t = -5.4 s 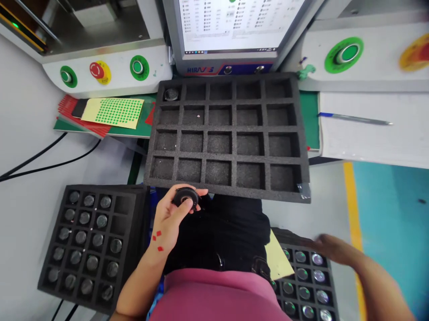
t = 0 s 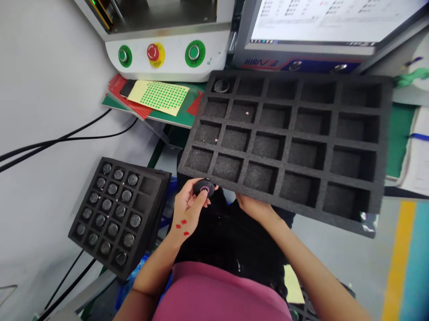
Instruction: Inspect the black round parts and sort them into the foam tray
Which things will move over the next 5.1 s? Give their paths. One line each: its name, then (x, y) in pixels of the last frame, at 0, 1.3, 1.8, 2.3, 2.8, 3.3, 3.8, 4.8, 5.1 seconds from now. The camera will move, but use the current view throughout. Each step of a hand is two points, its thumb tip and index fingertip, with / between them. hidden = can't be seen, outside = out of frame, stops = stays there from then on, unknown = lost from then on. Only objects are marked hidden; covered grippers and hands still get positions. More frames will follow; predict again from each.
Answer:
black round watch case: (204, 187) (197, 189) (205, 193) (230, 168) (238, 178) (239, 171) (263, 197) (268, 213) (266, 211)
small red sticker: (184, 222) (177, 224) (183, 229) (229, 225) (248, 223) (268, 222) (298, 227) hidden hidden
left hand: (212, 188)/(208, 184) (203, 190)/(201, 185) (214, 192)/(207, 190) (237, 174)/(229, 162) (243, 181)/(245, 159) (244, 176)/(245, 162) (277, 205)/(281, 190) (269, 187)/(272, 210) (267, 188)/(270, 213)

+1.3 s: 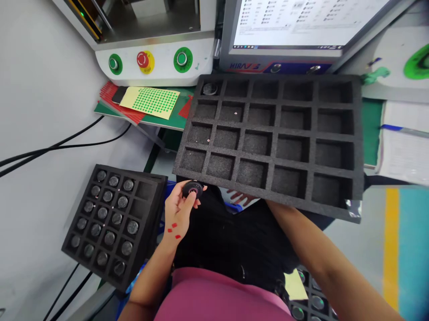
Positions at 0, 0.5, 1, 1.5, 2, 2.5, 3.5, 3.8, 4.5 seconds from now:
black round watch case: (192, 189) (200, 192) (221, 165) (229, 173) (229, 167) (252, 190) (258, 205) (256, 203) (256, 210)
small red sticker: (174, 225) (180, 228) (223, 219) (240, 217) (259, 214) (285, 214) hidden hidden hidden
left hand: (198, 189)/(196, 185) (208, 190)/(202, 189) (228, 170)/(219, 159) (234, 176)/(233, 154) (235, 171)/(235, 158) (266, 196)/(269, 182) (256, 179)/(263, 202) (254, 180)/(260, 205) (245, 187)/(260, 213)

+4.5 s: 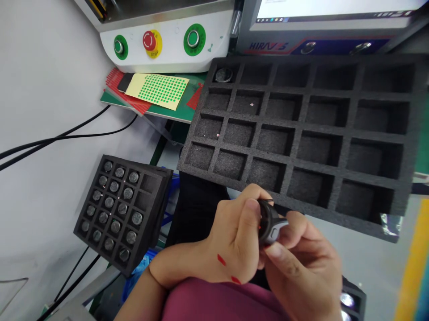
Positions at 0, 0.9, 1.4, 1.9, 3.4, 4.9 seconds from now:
black round watch case: (269, 223) (272, 230) (312, 225) (319, 236) (356, 237) outside
small red sticker: hidden (262, 239) (322, 231) hidden (377, 237) hidden
right hand: (265, 242)/(280, 249) (276, 247)/(262, 221) (326, 228)/(313, 214) (335, 235)/(328, 227) (363, 241)/(343, 217) unknown

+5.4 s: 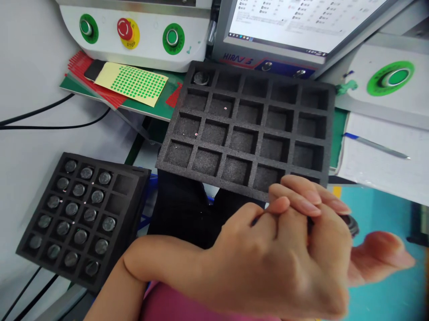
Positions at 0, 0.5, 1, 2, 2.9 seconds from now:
black round watch case: (345, 226) (339, 216) (322, 213) (349, 249) (292, 237)
small red sticker: hidden (355, 215) hidden hidden (285, 216)
left hand: (314, 229)/(310, 217) (323, 220)/(306, 216) (314, 214)/(295, 216) (321, 253)/(322, 231) (300, 237)/(293, 248)

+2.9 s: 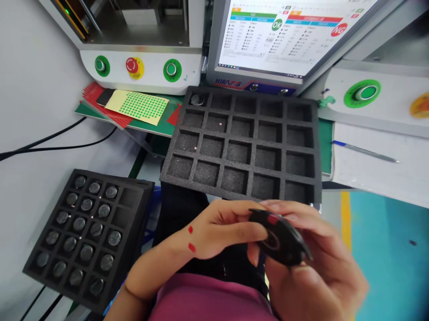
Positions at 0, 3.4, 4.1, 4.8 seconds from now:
black round watch case: (279, 237) (195, 142) (254, 223) (266, 239)
left hand: (282, 235)/(283, 248) (197, 138)/(202, 137) (262, 234)/(271, 217) (266, 245)/(287, 230)
right hand: (295, 257)/(281, 219) (279, 187)/(272, 176) (274, 227)/(276, 232) (290, 236)/(292, 251)

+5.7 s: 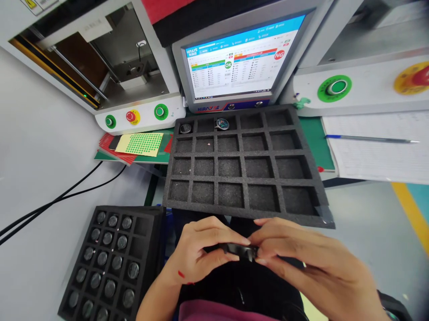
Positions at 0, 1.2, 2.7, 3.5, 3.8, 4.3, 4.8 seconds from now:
black round watch case: (239, 251) (234, 238) (224, 201) (262, 220) (256, 212) (248, 213) (251, 217)
small red sticker: hidden hidden (329, 186) (334, 187) outside (321, 210) (286, 207)
clear plastic film strip: (325, 215) (325, 215) (325, 215) (339, 211) (414, 234) (289, 236) (261, 235)
left hand: (242, 256)/(255, 243) (228, 241)/(240, 229) (227, 196)/(228, 198) (268, 215)/(264, 215) (266, 207)/(261, 206) (263, 209)/(255, 202) (243, 202)/(261, 212)
right hand: (258, 253)/(259, 263) (264, 238)/(253, 244) (327, 205)/(327, 189) (339, 201)/(331, 189) (416, 224)/(427, 206) (299, 233)/(318, 211) (277, 230)/(288, 211)

